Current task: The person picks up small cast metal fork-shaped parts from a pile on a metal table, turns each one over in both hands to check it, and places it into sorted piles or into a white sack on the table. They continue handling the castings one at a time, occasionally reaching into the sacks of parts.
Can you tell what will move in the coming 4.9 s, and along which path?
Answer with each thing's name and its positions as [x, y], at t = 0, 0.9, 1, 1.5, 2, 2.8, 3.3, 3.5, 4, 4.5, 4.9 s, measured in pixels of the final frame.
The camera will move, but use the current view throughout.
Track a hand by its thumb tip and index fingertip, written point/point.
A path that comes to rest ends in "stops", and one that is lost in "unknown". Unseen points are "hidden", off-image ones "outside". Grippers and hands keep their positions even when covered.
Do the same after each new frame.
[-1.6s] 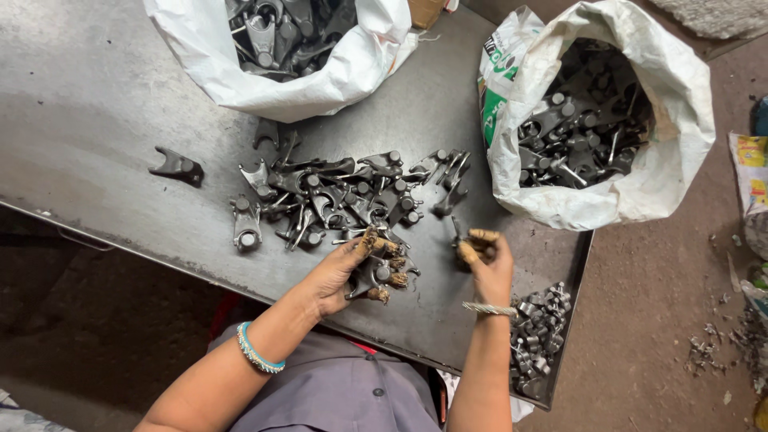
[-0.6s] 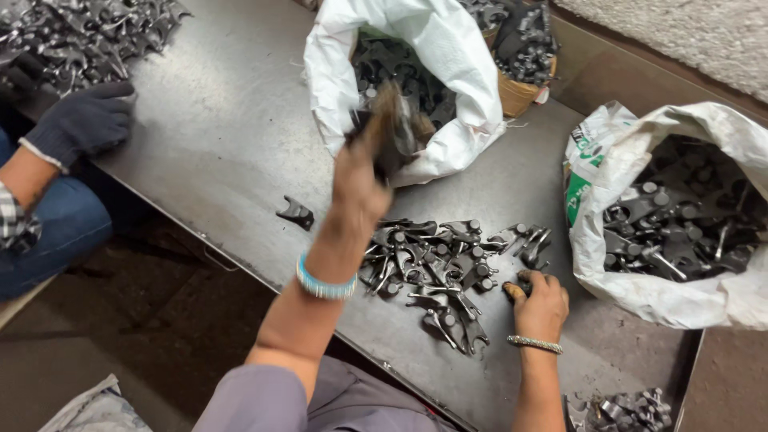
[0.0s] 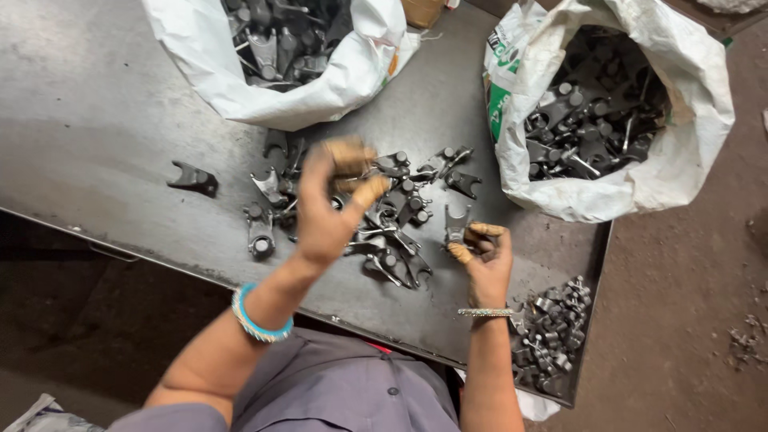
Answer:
metal fork casting: [456, 229] [404, 266] [365, 278] [347, 267] [383, 255] [351, 258] [350, 265] [345, 263] [364, 273] [379, 267] [376, 276]
metal fork casting: hidden hidden hidden [456, 246] [475, 236] [594, 404] outside hidden hidden hidden hidden
metal fork casting: [415, 266] [415, 266] [415, 266] [415, 266] [415, 266] [415, 266] [415, 266] [415, 266] [415, 266] [451, 255] [429, 265]
left hand: [378, 183]/[363, 157] [369, 247]/[388, 250] [361, 247]/[382, 252] [377, 271]/[369, 257] [410, 261]/[401, 248] [372, 271]/[370, 243] [368, 277]/[364, 253] [365, 273]/[361, 248] [385, 285]/[385, 256] [402, 282]/[404, 250] [387, 242]/[404, 243]
right hand: [454, 245]/[476, 229] [429, 265]/[420, 252] [411, 263]/[413, 246] [462, 246]/[474, 233] [462, 243]/[483, 224] [608, 392]/[612, 394] outside outside [465, 313]/[485, 294] [442, 261]/[459, 239] [442, 257]/[445, 236]

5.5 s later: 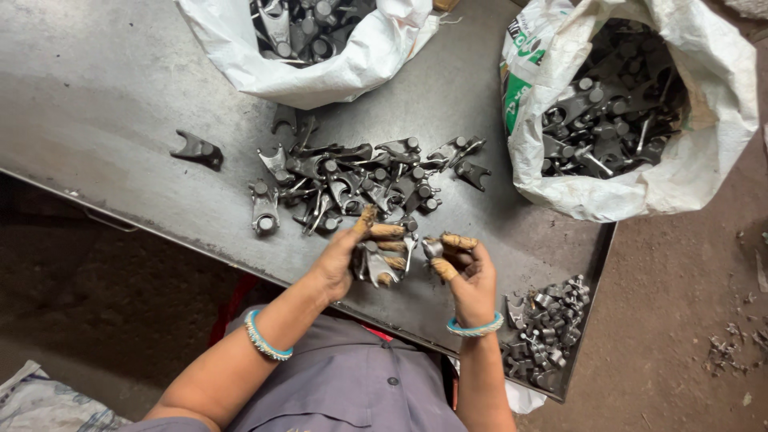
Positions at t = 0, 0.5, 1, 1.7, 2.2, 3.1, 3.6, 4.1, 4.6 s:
metal fork casting: [364, 260] [347, 261] [355, 265] [302, 71] hidden hidden hidden hidden hidden
metal fork casting: [379, 266] [358, 259] [370, 268] [308, 60] hidden hidden hidden hidden hidden
metal fork casting: [433, 250] [364, 248] [376, 247] [304, 44] hidden hidden hidden hidden hidden
metal fork casting: [409, 250] [409, 250] [425, 243] [303, 27] hidden hidden hidden hidden hidden
metal fork casting: [406, 224] [406, 224] [406, 224] [395, 225] [429, 241] [323, 243] [334, 226] [386, 222] [345, 242]
metal fork casting: hidden hidden hidden hidden hidden [374, 228] [368, 229] [433, 262] [423, 262]
metal fork casting: hidden hidden hidden hidden hidden hidden hidden [364, 194] [333, 219]
left hand: [364, 218]/[394, 230] [357, 222]/[381, 224] [366, 226]/[384, 229] [255, 13]/[288, 2] [337, 88]/[323, 58] [356, 255]/[343, 231] [338, 238]/[318, 197] [399, 228]/[386, 185] [363, 229]/[355, 217]
right hand: [434, 262]/[445, 240] [430, 252]/[444, 237] [428, 248]/[437, 234] [400, 242]/[399, 212] [420, 251]/[440, 230] [384, 238]/[381, 210] [384, 234]/[368, 214] [436, 255]/[446, 240] [412, 267]/[437, 248]

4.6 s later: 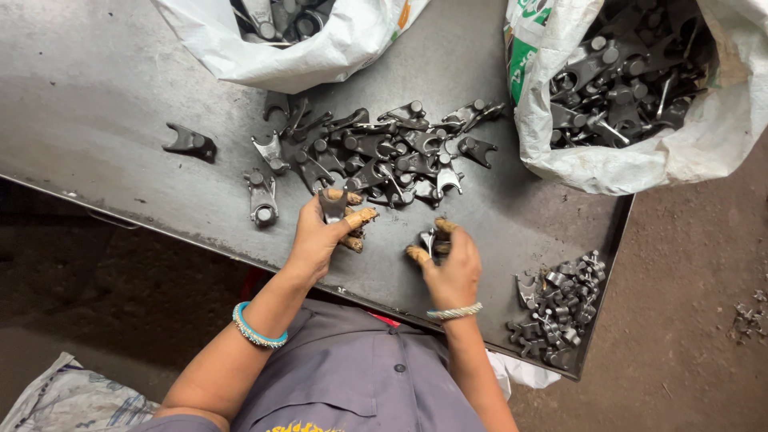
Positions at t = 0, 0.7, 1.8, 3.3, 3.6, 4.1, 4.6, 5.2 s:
metal fork casting: [348, 228] [378, 250] [383, 261] [366, 252] [372, 258] [367, 259] [370, 274] outside
metal fork casting: [430, 244] [395, 243] [390, 245] [378, 241] [384, 248] [378, 251] [379, 267] outside
metal fork casting: [334, 205] [379, 237] [380, 250] [368, 245] [374, 253] [370, 254] [368, 268] outside
metal fork casting: hidden hidden hidden [461, 215] [452, 231] [453, 242] [381, 244] outside
left hand: [365, 214]/[357, 201] [379, 220]/[395, 221] [378, 209]/[409, 222] [362, 221]/[388, 216] [376, 225]/[399, 222] [369, 230]/[391, 223] [386, 249]/[402, 233] outside
right hand: [419, 249]/[444, 228] [429, 235]/[435, 210] [436, 216]/[441, 203] [487, 219]/[474, 215] [481, 234]/[467, 229] [448, 256]/[478, 248] [391, 271]/[411, 250] [398, 211]/[404, 185]

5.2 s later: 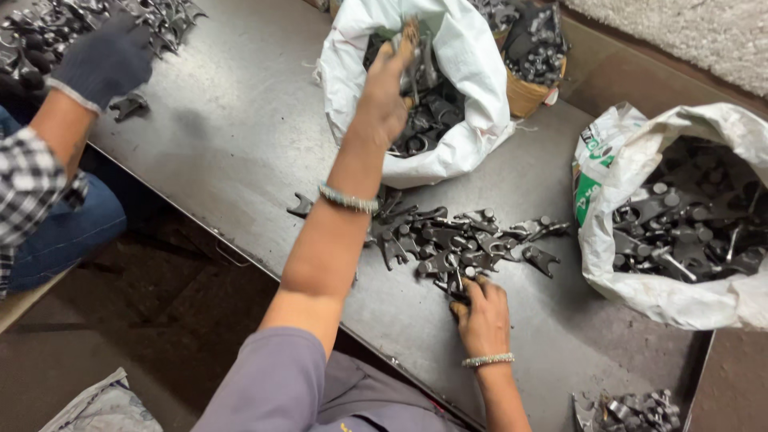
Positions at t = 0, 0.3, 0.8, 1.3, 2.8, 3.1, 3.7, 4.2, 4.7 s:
metal fork casting: [457, 292] [470, 312] [493, 347] [482, 339] [489, 346] [492, 348] [480, 355] [487, 369] outside
dark metal fork casting: [302, 208] [302, 208] [302, 208] [302, 208] [375, 254] [420, 275] hidden hidden hidden
shiny fork casting with round boss: [346, 268] [346, 268] [346, 268] [346, 268] [395, 295] [437, 318] stops
left hand: [414, 36]/[407, 23] [426, 165]/[407, 132] [459, 329]/[454, 299] [454, 330]/[455, 312] [369, 292]/[367, 245] [414, 313]/[413, 267] [455, 338]/[459, 337] [462, 354]/[468, 344] [435, 316]/[427, 292]
right hand: [456, 306]/[466, 282] [465, 324]/[484, 313] [507, 356]/[507, 349] [503, 352]/[498, 348] [511, 359]/[526, 330] [511, 365]/[530, 337] [498, 373]/[514, 344] [505, 381]/[497, 369] outside

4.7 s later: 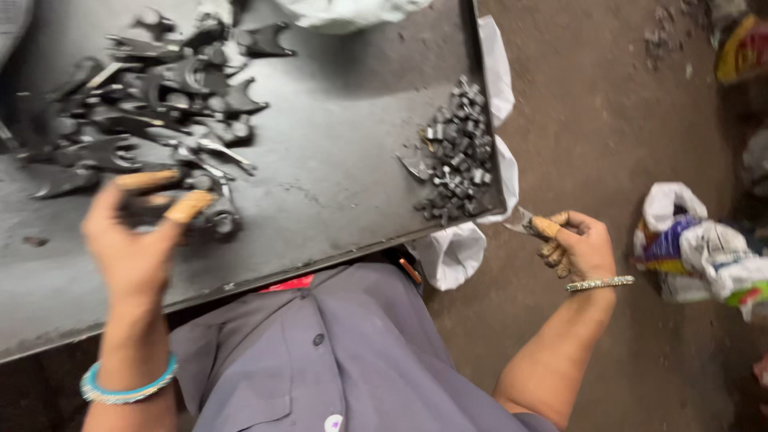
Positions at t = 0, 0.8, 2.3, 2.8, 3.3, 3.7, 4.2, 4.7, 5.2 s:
metal fork casting: hidden hidden [288, 174] [232, 205] [233, 214] [242, 219] [237, 219] [227, 227] [232, 237]
metal fork casting: hidden hidden [219, 116] [262, 117] [331, 148] [262, 182] [264, 177] [227, 194] [227, 213]
metal fork casting: hidden hidden hidden hidden [248, 129] [248, 129] [248, 129] [266, 133] [297, 175]
left hand: [206, 196]/[172, 179] [191, 197]/[156, 180] [227, 180]/[238, 168] [197, 180]/[219, 165] [201, 184]/[233, 169] [209, 187]/[242, 171] [205, 188]/[235, 170] [183, 197]/[224, 176] [195, 202]/[230, 177]
right hand: [534, 221]/[538, 227] [526, 165]/[533, 172] [298, 164]/[287, 138] [283, 140]/[283, 117] [365, 130]/[351, 138] [283, 139]/[281, 157] [285, 146]/[282, 155] [262, 145]/[250, 118] [300, 175]/[302, 147]

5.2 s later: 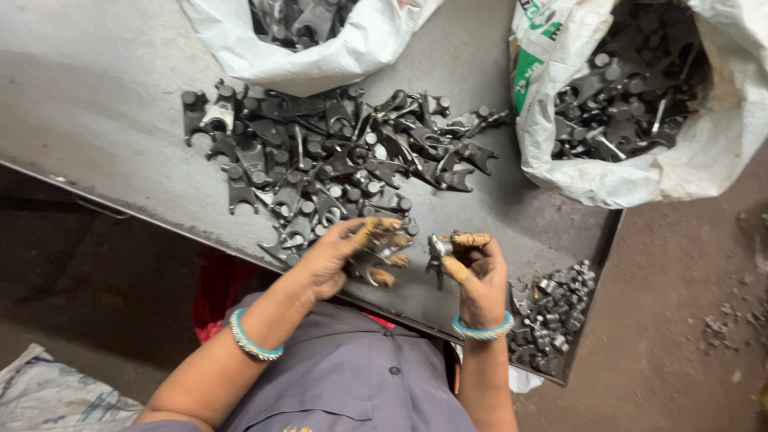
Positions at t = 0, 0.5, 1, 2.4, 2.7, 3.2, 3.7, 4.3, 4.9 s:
metal fork casting: [364, 266] [349, 249] [350, 247] hidden hidden hidden hidden hidden hidden
metal fork casting: [438, 257] [344, 225] [351, 226] hidden hidden hidden hidden hidden hidden
metal fork casting: hidden [407, 194] [460, 209] hidden hidden hidden hidden hidden hidden
metal fork casting: hidden hidden hidden [434, 247] [439, 243] [421, 229] [459, 251] [651, 404] hidden
left hand: [367, 229]/[389, 226] [329, 211]/[359, 210] [342, 209]/[372, 205] [358, 188]/[350, 175] [387, 235]/[390, 225] [384, 224]/[397, 222] [392, 236]/[393, 221] [274, 247]/[246, 217] [324, 265]/[308, 205]
right hand: [442, 259]/[455, 241] [398, 210]/[406, 186] [477, 226]/[469, 214] [443, 257]/[449, 246] [463, 249]/[451, 244] [449, 232]/[438, 229] [489, 261]/[472, 254] [637, 388]/[651, 405] [454, 218]/[467, 191]

